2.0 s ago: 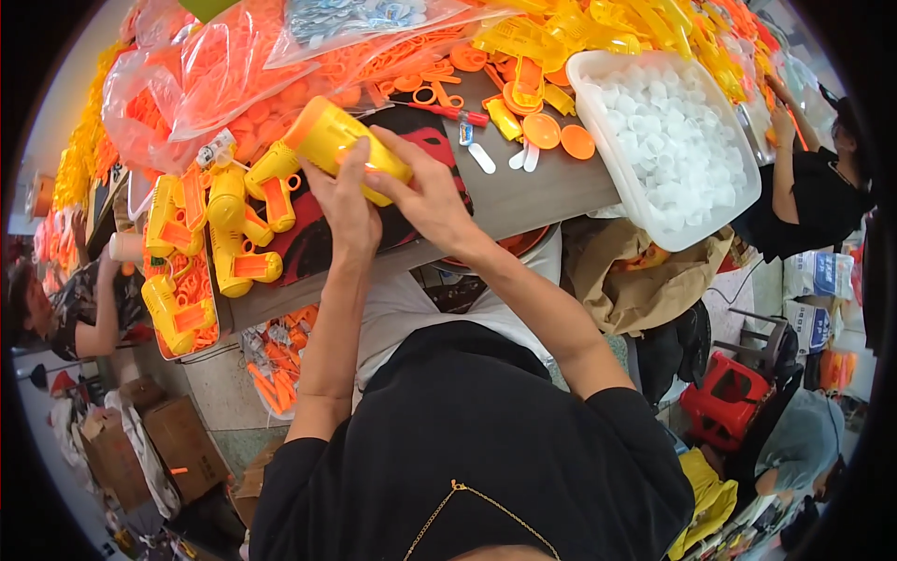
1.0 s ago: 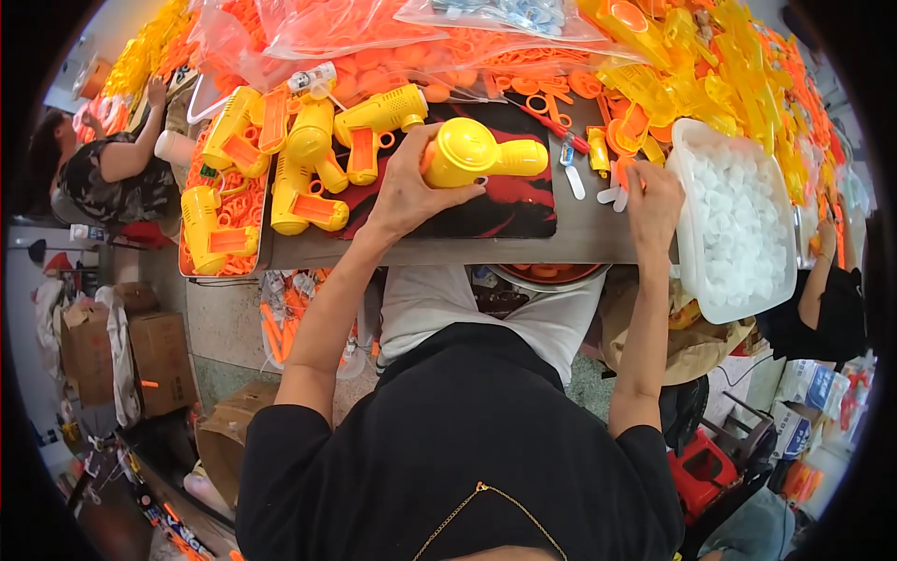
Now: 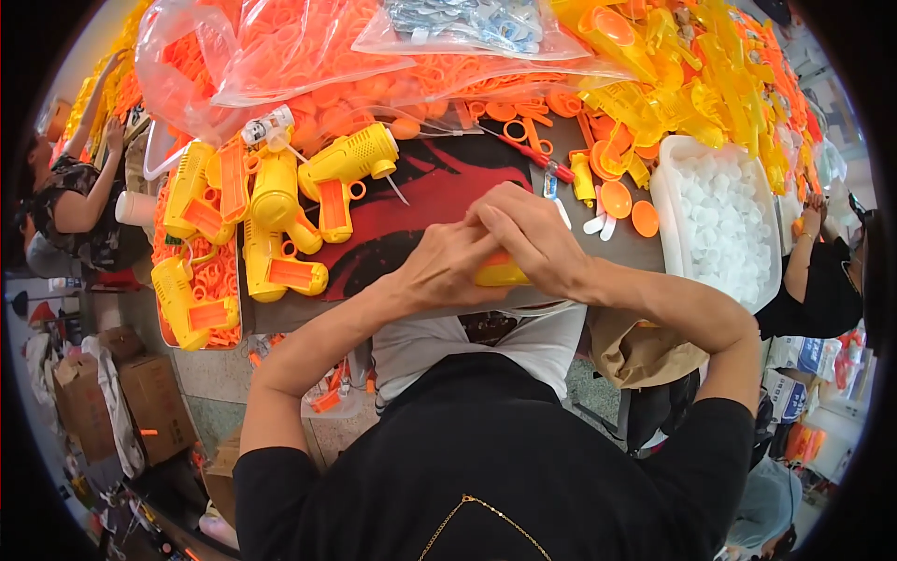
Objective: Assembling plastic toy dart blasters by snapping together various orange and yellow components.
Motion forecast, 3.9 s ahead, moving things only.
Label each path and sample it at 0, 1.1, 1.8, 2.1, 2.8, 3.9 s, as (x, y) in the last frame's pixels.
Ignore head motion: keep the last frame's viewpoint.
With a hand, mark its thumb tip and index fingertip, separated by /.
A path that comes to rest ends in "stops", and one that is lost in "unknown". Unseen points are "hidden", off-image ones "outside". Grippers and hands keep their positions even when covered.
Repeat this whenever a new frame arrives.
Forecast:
yellow toy blaster: (502, 269) (431, 215) (451, 237) (471, 253) (414, 256) (445, 231)
orange dome cap: hidden (428, 177) (454, 181) (473, 202) (429, 314) (450, 288)
small orange handle cap: hidden (514, 201) (544, 225) (568, 240) hidden (525, 256)
left hand: (502, 284)/(512, 233) (455, 231)/(406, 155) (472, 244)/(439, 168) (496, 268)/(459, 185) (399, 220)/(424, 207) (462, 207)/(431, 164)
right hand: (486, 219)/(478, 217) (522, 203)/(517, 196) (550, 227)/(519, 191) (562, 160)/(490, 167) (487, 257)/(487, 251) (522, 195)/(517, 156)

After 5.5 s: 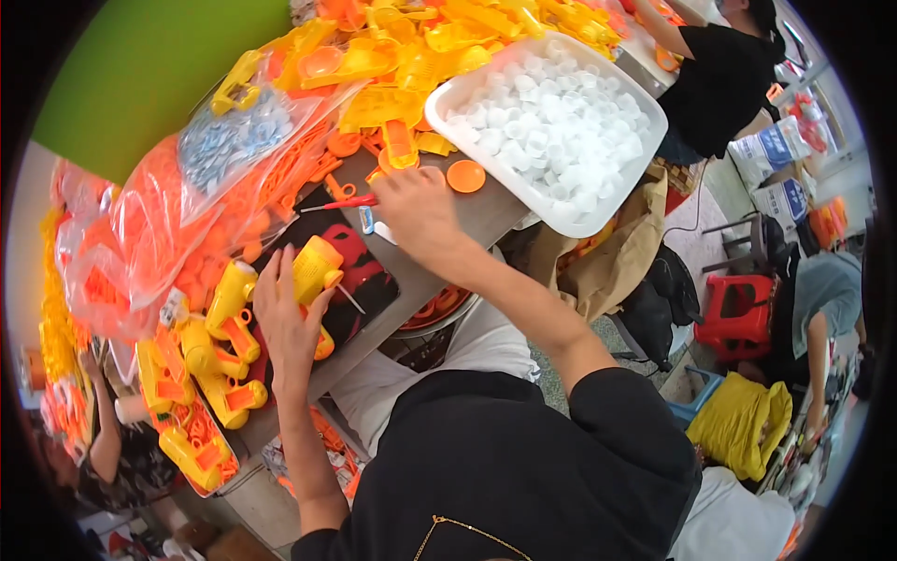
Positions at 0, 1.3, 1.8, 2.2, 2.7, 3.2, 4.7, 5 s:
yellow toy blaster: (314, 278) (297, 291) (295, 295) (299, 294) (318, 282) (301, 312) (303, 294) (303, 294)
small orange handle cap: hidden (325, 358) (326, 359) (327, 357) (343, 346) (329, 363) (319, 358) (319, 358)
small orange ring: (332, 279) (333, 284) (333, 288) (335, 286) (362, 274) (346, 293) (330, 288) (330, 288)
thin orange loop clip: hidden hidden hidden hidden (296, 212) (295, 278) hidden hidden
blue oval sticker: (367, 219) (367, 219) (367, 219) (367, 219) hidden hidden (324, 221) (306, 216)
left hand: (328, 292)/(291, 249) (295, 315)/(275, 294) (302, 314)/(279, 292) (305, 311)/(284, 287) (319, 296)/(291, 274) (289, 288)/(289, 276) (316, 242)/(300, 210) (303, 228)/(298, 219)
right hand: (383, 204)/(385, 189) (384, 199)/(384, 191) (294, 161)/(291, 152) (304, 174)/(299, 167) (312, 240)/(321, 229) (310, 291)/(308, 280) (325, 216)/(331, 213) (314, 236)/(312, 237)

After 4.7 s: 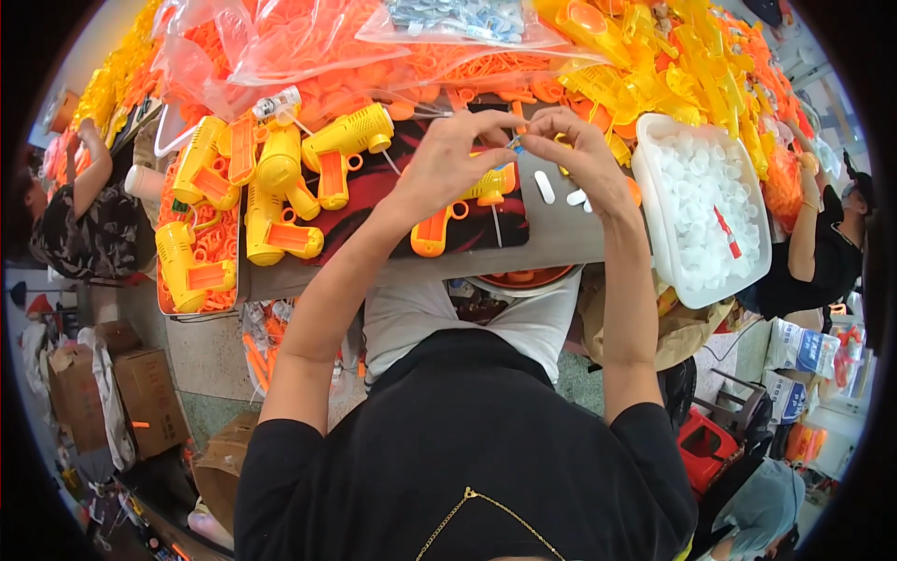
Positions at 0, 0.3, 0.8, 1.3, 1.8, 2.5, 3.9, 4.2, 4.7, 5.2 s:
yellow toy blaster: (476, 189) (476, 189) (476, 189) (457, 183) (453, 183) (447, 185) (450, 188) (448, 186) (448, 186) (440, 188)
orange dome cap: hidden hidden hidden hidden hidden (409, 184) hidden hidden (406, 184) (435, 180)
blue oval sticker: (514, 142) (511, 126) (501, 147) (497, 170) (453, 173) (443, 180) (447, 178) (446, 175) (442, 180) (440, 182)
left hand: (505, 154)/(508, 117) (510, 134)/(504, 123) (479, 150)/(481, 158) (436, 186)/(431, 167) (437, 186)/(434, 168) (434, 193)/(440, 172) (428, 196)/(448, 178) (428, 196)/(447, 177) (427, 201)/(448, 180) (418, 211)/(440, 185)
right hand: (528, 140)/(526, 141) (515, 148)/(506, 146) (518, 141)/(513, 148) (516, 166)/(526, 173) (473, 169)/(489, 170) (473, 199)/(450, 172) (480, 165)/(466, 167) (480, 163)/(466, 165) (466, 168)/(468, 168) (456, 201)/(449, 154)

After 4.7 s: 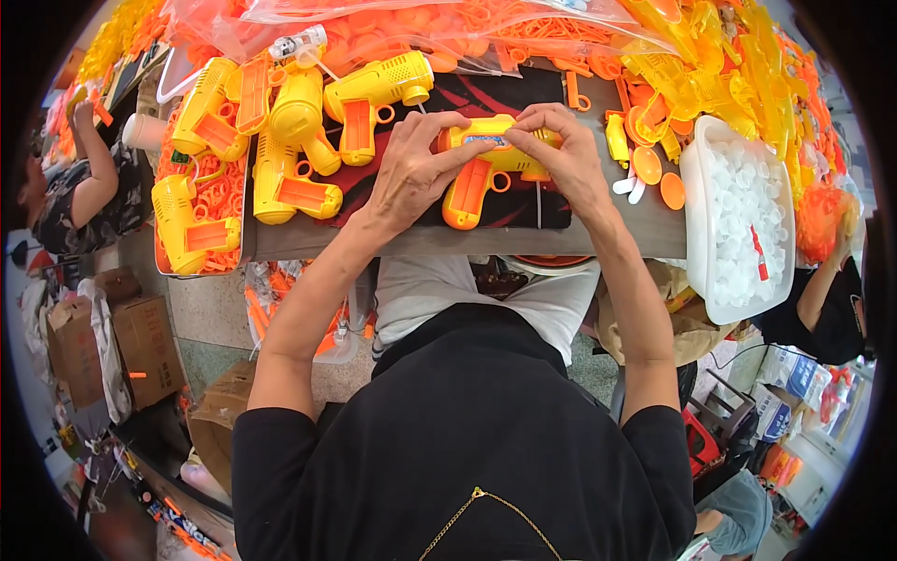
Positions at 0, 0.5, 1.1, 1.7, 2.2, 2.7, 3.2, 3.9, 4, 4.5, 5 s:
yellow toy blaster: (491, 150) (481, 151) (481, 150) (503, 152) (490, 162) (489, 150) (530, 172) (515, 152) (510, 150) (513, 154) (518, 152)
orange dome cap: (443, 142) (476, 142) (517, 143) hidden hidden (533, 146) hidden hidden hidden hidden hidden
small orange handle cap: (458, 226) (456, 227) (516, 215) (546, 215) (539, 222) (527, 217) (551, 222) (534, 220) (530, 218) (534, 221) (540, 220)
small orange ring: (535, 177) hidden hidden (462, 179) (457, 184) (442, 180) hidden hidden hidden hidden hidden
blue oval sticker with white backing: (592, 169) (592, 169) (592, 169) (592, 169) (592, 169) (597, 228) (578, 155) (565, 144) (548, 138) (525, 143) (519, 139)
left hand: (465, 163)/(494, 144) (453, 173)/(483, 147) (466, 174)/(468, 110) (474, 117)/(487, 112) (492, 145)/(489, 124) (479, 139)/(476, 118) (577, 160)/(584, 111) (497, 147)/(497, 129) (496, 147)/(497, 129) (498, 150)/(496, 131) (506, 151)/(506, 134)
right hand: (514, 133)/(514, 133) (497, 167)/(495, 114) (550, 27)/(541, 14) (520, 121)/(523, 116) (511, 137)/(515, 127) (595, 256)/(606, 240) (604, 164)/(594, 171) (585, 145)/(588, 151) (567, 142)/(573, 148) (546, 152)/(552, 136) (556, 155)/(546, 128)

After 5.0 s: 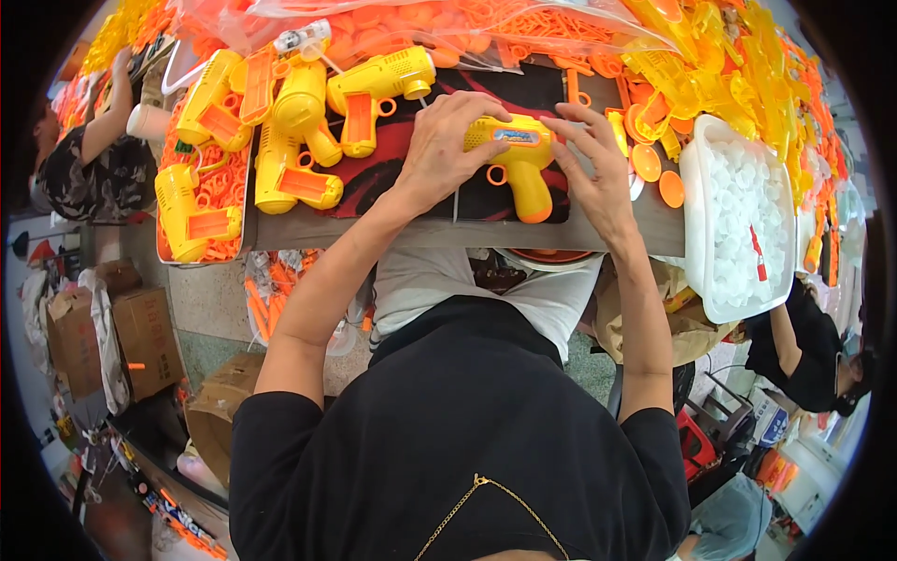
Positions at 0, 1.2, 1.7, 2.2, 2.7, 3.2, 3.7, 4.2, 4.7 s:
yellow toy blaster: (514, 149) (511, 150) (510, 150) (522, 174) (638, 368) hidden hidden hidden hidden
yellow toy blaster: (378, 81) (378, 81) (378, 81) (378, 81) (378, 81) (378, 81) (393, 71) (433, 99) (387, 133)
small orange handle cap: (535, 216) (534, 219) (536, 219) (554, 249) (649, 413) hidden hidden hidden hidden
blue oval sticker with white backing: (516, 136) (510, 139) (509, 139) (528, 176) (651, 359) hidden hidden hidden hidden
left hand: (503, 148)/(502, 130) (489, 159)/(508, 144) (488, 161)/(507, 144) (501, 174)/(518, 131) (571, 294)/(606, 254) (389, 81)/(386, 48) (401, 97)/(409, 35) (446, 126)/(412, 44) (416, 146)/(383, 94)
right hand: (552, 151)/(542, 125) (529, 134)/(525, 123) (526, 134)/(524, 126) (536, 195)/(557, 144) (653, 366)/(661, 342) (637, 328)/(631, 331) (571, 254)/(566, 235) (685, 40)/(688, 34) (605, 85)/(609, 85)

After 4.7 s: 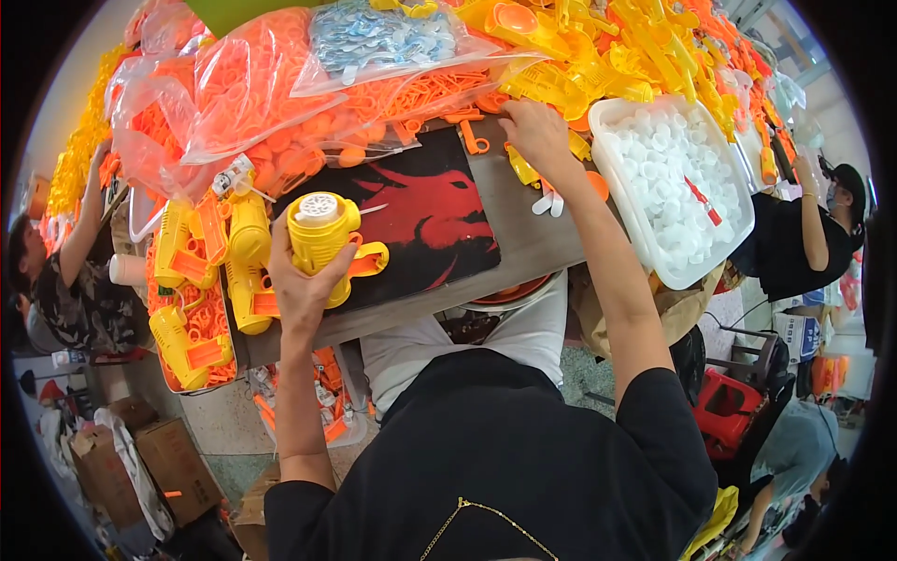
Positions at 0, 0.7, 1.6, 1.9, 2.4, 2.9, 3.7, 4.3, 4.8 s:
yellow toy blaster: (325, 241) (338, 235) (420, 211) (440, 203) (434, 198) (447, 254) (328, 233) (371, 208) (384, 191)
orange muzzle ring: hidden (463, 157) (447, 184) (467, 186) (462, 179) (395, 180) (289, 190) (329, 157) (340, 163)
left hand: (350, 246)/(311, 209) (364, 250)/(316, 199) (440, 240)/(416, 171) (458, 239)/(444, 172) (446, 234)/(438, 164) (446, 280)/(474, 218) (308, 248)/(340, 188) (340, 189)/(368, 161) (396, 195)/(348, 164)
right hand: (504, 120)/(510, 117) (482, 137)/(477, 143) (468, 204)/(459, 177) (483, 208)/(458, 157) (466, 196)/(450, 151) (438, 197)/(416, 203) (488, 127)/(486, 119) (491, 189)/(484, 196) (435, 219)/(433, 226)

